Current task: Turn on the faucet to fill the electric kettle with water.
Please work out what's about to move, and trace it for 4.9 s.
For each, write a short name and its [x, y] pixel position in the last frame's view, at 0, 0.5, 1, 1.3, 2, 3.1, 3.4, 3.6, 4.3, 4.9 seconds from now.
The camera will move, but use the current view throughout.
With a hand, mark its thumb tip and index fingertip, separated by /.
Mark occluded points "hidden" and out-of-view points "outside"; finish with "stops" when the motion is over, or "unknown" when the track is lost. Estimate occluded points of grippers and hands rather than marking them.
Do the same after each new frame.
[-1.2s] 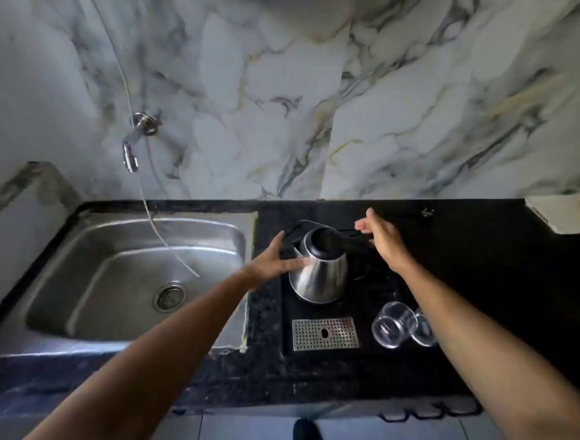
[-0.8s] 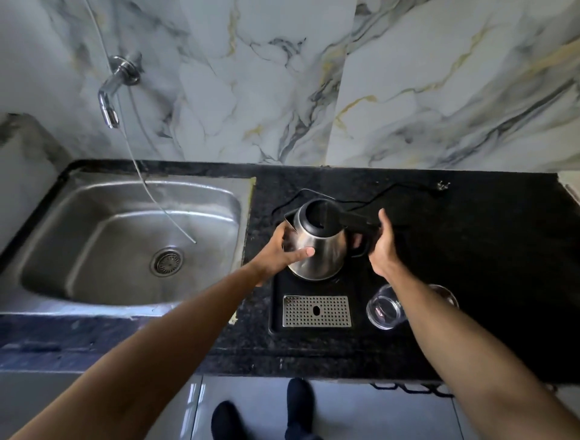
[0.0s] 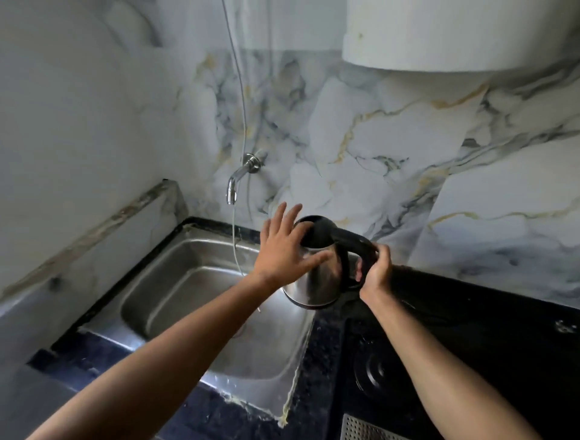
stainless steel electric kettle: [315, 268] [250, 242] [243, 248] [244, 247] [240, 242] [236, 242] stops
left hand: [329, 252]/[309, 222] [260, 221]/[258, 197] [233, 189]/[223, 181] [244, 197]/[232, 194] [210, 161]/[231, 185] [198, 159]/[230, 186] [199, 158]/[230, 185] [200, 158]/[230, 186] [231, 198]/[234, 193] [240, 199]/[235, 192]
right hand: [373, 245]/[361, 256] [299, 230]/[292, 243] [284, 235]/[278, 246] [282, 233]/[275, 242] [277, 228]/[269, 237] [274, 227]/[266, 236] stops

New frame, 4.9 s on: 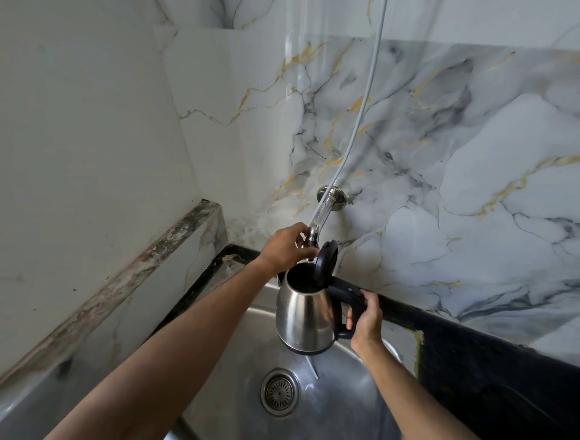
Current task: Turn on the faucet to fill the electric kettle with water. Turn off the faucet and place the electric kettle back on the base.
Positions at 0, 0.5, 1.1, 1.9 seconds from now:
stainless steel electric kettle: [307, 311] [353, 368] outside outside
left hand: [318, 251]/[309, 239] [347, 317]/[353, 291] outside/[483, 411] outside
right hand: [359, 293]/[350, 306] [415, 345]/[401, 362] outside outside

